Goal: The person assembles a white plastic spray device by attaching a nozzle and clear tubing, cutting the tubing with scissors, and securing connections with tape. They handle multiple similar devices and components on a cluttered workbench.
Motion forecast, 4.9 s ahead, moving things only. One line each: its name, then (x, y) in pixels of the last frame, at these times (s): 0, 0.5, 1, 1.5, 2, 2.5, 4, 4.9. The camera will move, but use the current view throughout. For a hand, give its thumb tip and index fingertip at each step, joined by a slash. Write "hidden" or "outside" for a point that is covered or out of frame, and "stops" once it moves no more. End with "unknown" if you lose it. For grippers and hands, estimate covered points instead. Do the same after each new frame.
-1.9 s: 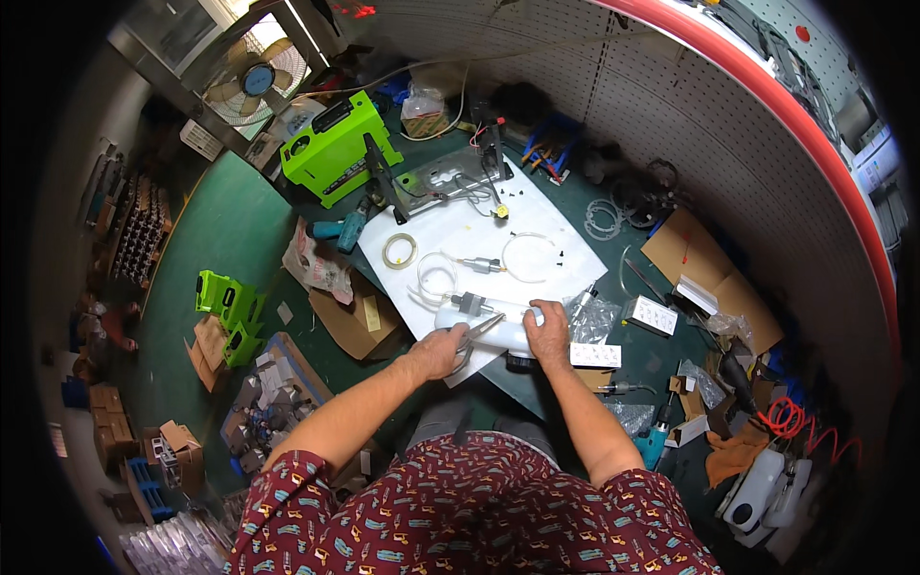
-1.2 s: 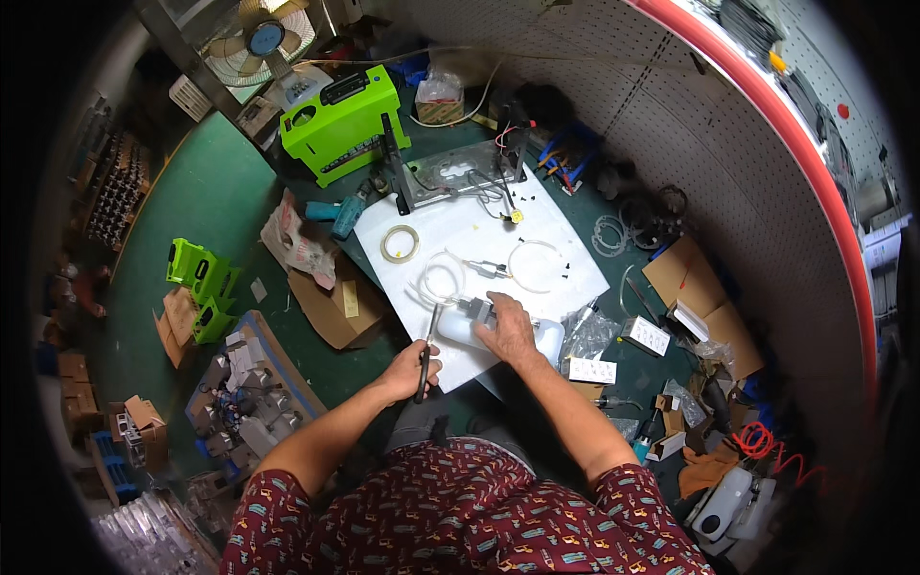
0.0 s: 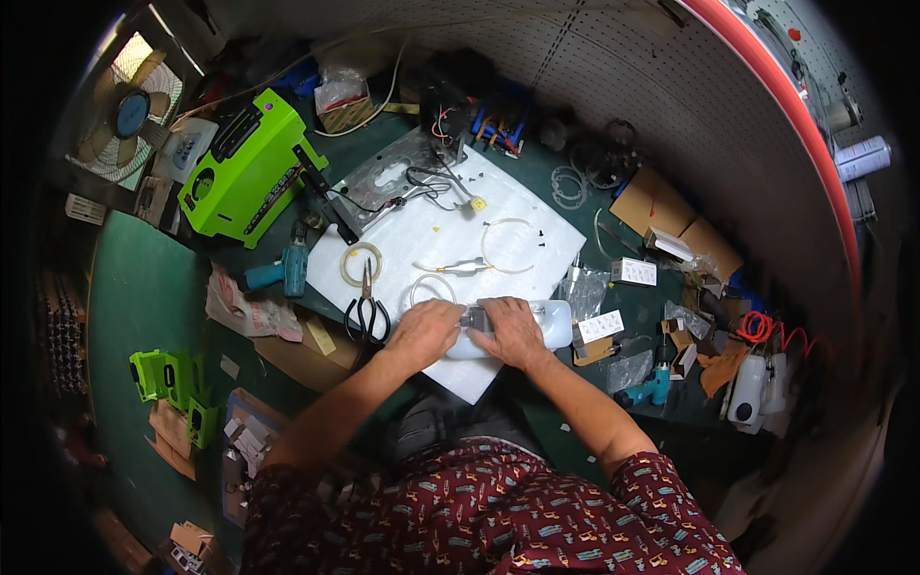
clear tubing: (427, 293) (424, 296) (424, 305) (430, 294) (437, 296) (435, 290) (362, 260) (489, 263)
small metal pump nozzle: (469, 316) (463, 320) (467, 328) (467, 320) (464, 321) (461, 319) (397, 304) (481, 305)
left hand: (454, 331)/(460, 310) (455, 333)/(448, 318) (459, 340)/(449, 326) (460, 335)/(456, 323) (455, 334)/(450, 322) (451, 327)/(444, 317) (380, 307)/(374, 294) (377, 336)/(375, 296)
right hand: (473, 334)/(483, 303) (468, 332)/(475, 300) (472, 341)/(479, 312) (470, 321)/(477, 312) (471, 320)/(478, 317) (472, 317)/(477, 314) (410, 307)/(404, 306) (474, 305)/(474, 294)

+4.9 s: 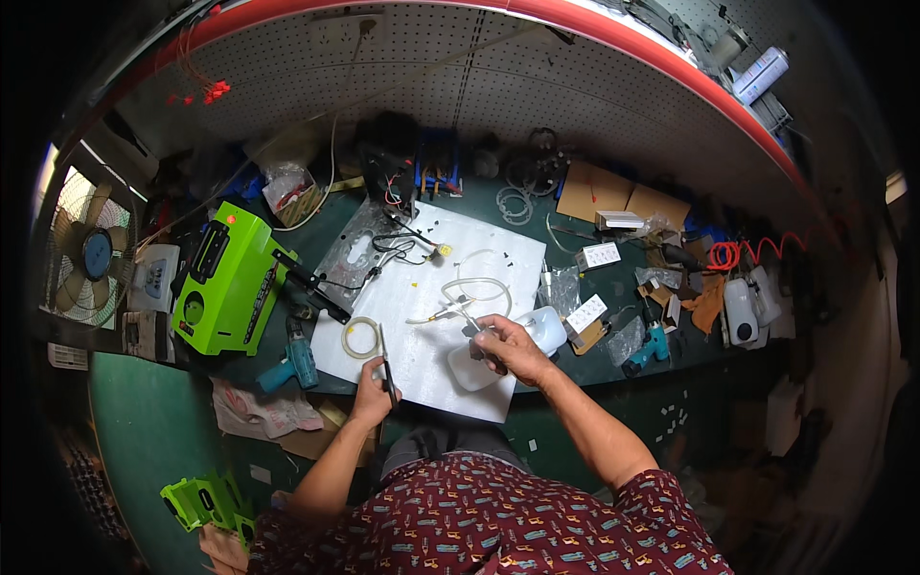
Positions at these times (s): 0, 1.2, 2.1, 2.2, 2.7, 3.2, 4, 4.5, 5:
black-handled scissors: (387, 371) (450, 376) (407, 370) (399, 367) (407, 339) hidden hidden hidden hidden
clear tubing: (474, 298) (453, 312) (431, 312) (431, 312) (431, 312) hidden hidden hidden hidden
small metal pump nozzle: (482, 335) (473, 339) (503, 337) (514, 336) (506, 358) (556, 362) (607, 341) (648, 342) (664, 335)
left hand: (399, 396)/(383, 361) (460, 400)/(451, 358) (408, 394)/(399, 361) (396, 389)/(393, 358) (428, 340)/(424, 326) (430, 299)/(425, 287) (499, 233)/(490, 222) (510, 180)/(501, 174) (658, 188)/(647, 178)
right hand: (476, 337)/(471, 328) (474, 341)/(466, 336) (493, 345)/(492, 333) (500, 349)/(500, 331) (494, 365)/(495, 343) (539, 365)/(540, 348) (593, 343)/(592, 330) (636, 341)/(639, 331) (651, 344)/(655, 327)

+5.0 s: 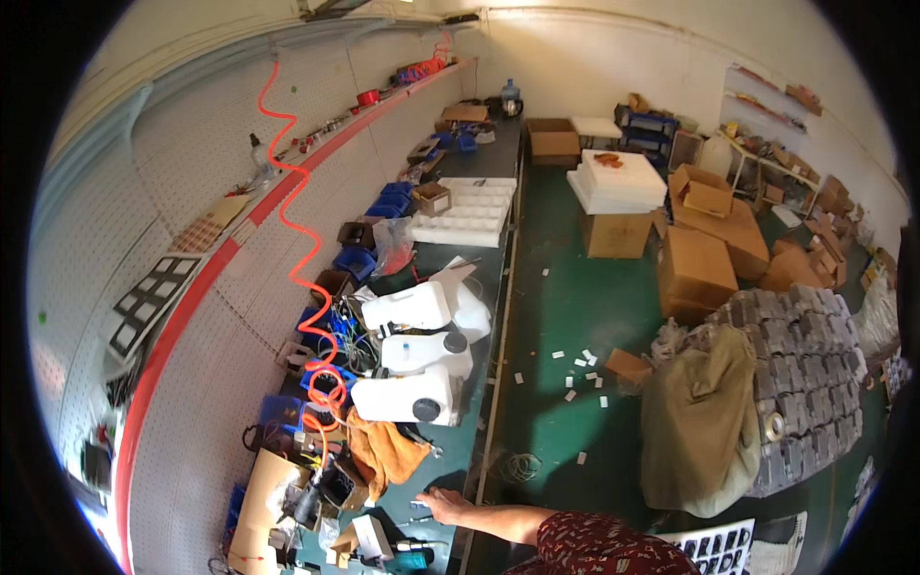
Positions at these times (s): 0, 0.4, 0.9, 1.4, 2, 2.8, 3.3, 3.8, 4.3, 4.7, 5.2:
small metal pump nozzle: (425, 497) (421, 490) (413, 478) (413, 478) (413, 478) (413, 478) (413, 478) (413, 478) (413, 478) (413, 478) hidden
white plastic tank: (470, 309) (470, 309) (470, 309) (475, 309) (498, 299) (470, 298) (470, 298) (470, 298) (470, 298) (470, 298) hidden
left hand: outside (234, 532)/(228, 534) (242, 510)/(233, 511) (253, 506)/(241, 505) (276, 538)/(263, 535) outside outside outside outside outside outside
right hand: (435, 510)/(417, 498) (415, 503)/(398, 496) (462, 382)/(459, 377) (479, 304)/(482, 310) (511, 299)/(511, 301) (458, 322)/(458, 316) (423, 341)/(414, 325) (425, 327)/(421, 317) outside/(365, 574) outside outside

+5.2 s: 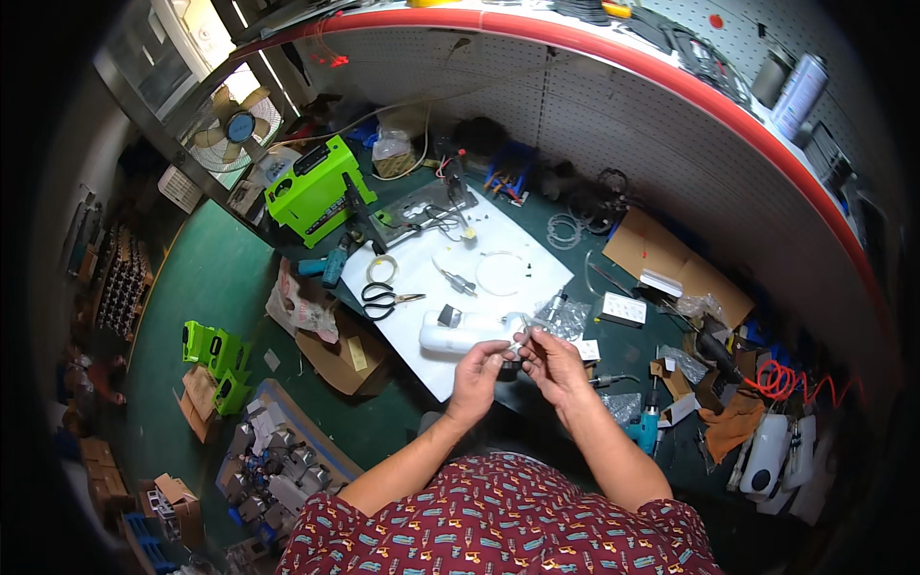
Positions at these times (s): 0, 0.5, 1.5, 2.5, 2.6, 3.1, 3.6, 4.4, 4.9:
black-handled scissors: (387, 300) (391, 305) (442, 317) (392, 297) (390, 294) stops
clear tubing: (515, 331) (494, 323) (457, 296) (449, 299) (453, 303) (484, 279) (510, 267) (555, 285) (566, 275)
small white cardboard box: (622, 309) (622, 309) (622, 309) (622, 309) (622, 309) (622, 309) (612, 315) (607, 318) (603, 304)
left hand: (500, 357)/(505, 344) (379, 321)/(385, 306) (427, 350)/(439, 323) (387, 313)/(381, 307) (390, 304)/(384, 300) (473, 298)/(474, 306) (543, 303)/(539, 300) (587, 308)/(582, 323) (590, 312)/(576, 315)
right hand: (536, 328)/(528, 332) (516, 320)/(513, 320) (469, 301)/(464, 299) (458, 290)/(454, 289) (463, 294)/(458, 293) (531, 292)/(552, 286) (587, 329)/(639, 311) (583, 355)/(629, 313) (596, 321)/(603, 318)

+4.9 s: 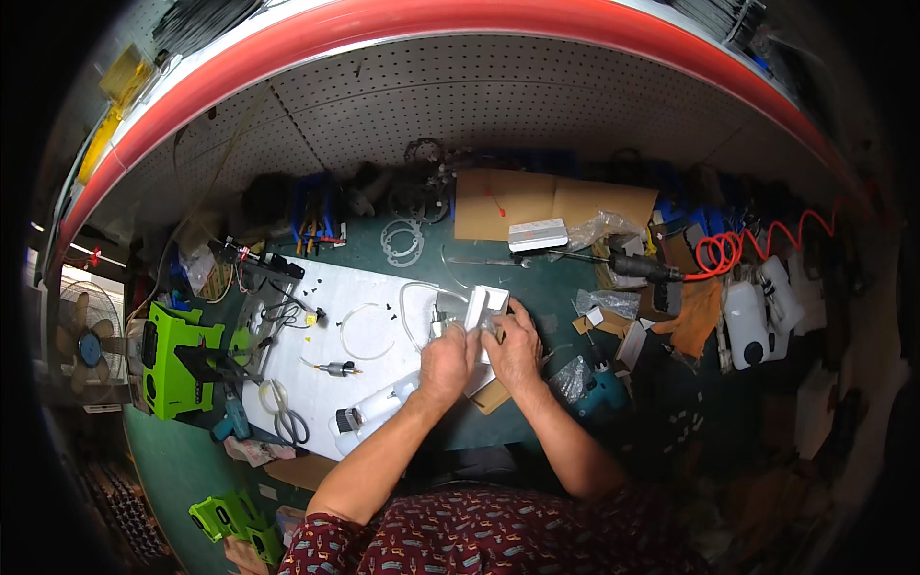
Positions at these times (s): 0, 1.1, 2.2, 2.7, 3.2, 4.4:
clear tubing: (427, 306) (441, 305) (433, 306) (451, 294) (428, 313) (273, 394)
small white cardboard box: (483, 319) (490, 318) (459, 304) stops
clear bubble wrap bag: hidden (502, 315) (480, 294) (497, 281) (544, 289) (544, 289)
metal pump nozzle with yellow tip: hidden hidden (476, 307) (484, 304) (490, 312) (360, 374)
left hand: (475, 331)/(463, 341) (481, 330)/(466, 339) (486, 333)/(480, 316) (495, 341)/(496, 319) (476, 343)/(480, 346) (306, 416)/(302, 421)
right hand: (489, 331)/(495, 321) (502, 316)/(513, 316) (500, 290)/(501, 291) (519, 278)/(531, 274) (549, 268)/(540, 270) (364, 328)/(358, 343)

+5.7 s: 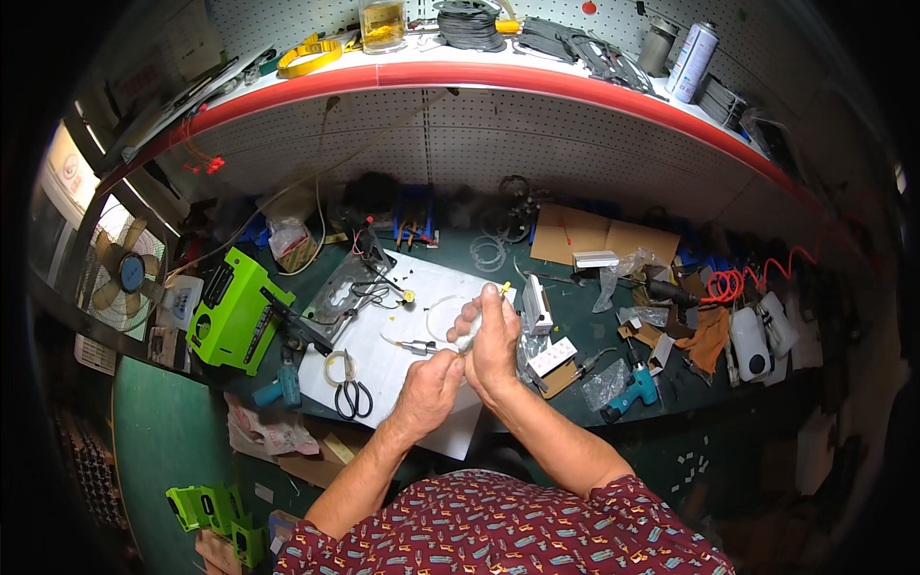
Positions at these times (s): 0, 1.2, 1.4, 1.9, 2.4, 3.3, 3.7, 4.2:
clear tubing: (431, 381) (443, 312) (446, 328) (429, 315) (437, 311) (465, 343) (466, 340) (465, 324)
metal pump nozzle with yellow tip: (483, 316) (514, 317) (489, 308) (477, 322) (495, 300) (487, 301) (484, 299) (481, 285)
left hand: (459, 363)/(459, 367) (434, 343)/(447, 354) (424, 346)/(440, 362) (405, 323)/(412, 318) (445, 338)/(452, 338) (462, 349)/(468, 356) (463, 347)/(467, 354) (461, 335)/(466, 338)
right hand: (493, 285)/(477, 305) (499, 292)/(499, 299) (468, 311)/(466, 303) (446, 325)/(447, 323) (514, 255)/(500, 280) (500, 256)/(489, 283) (495, 256)/(483, 284) (491, 244)/(480, 273)

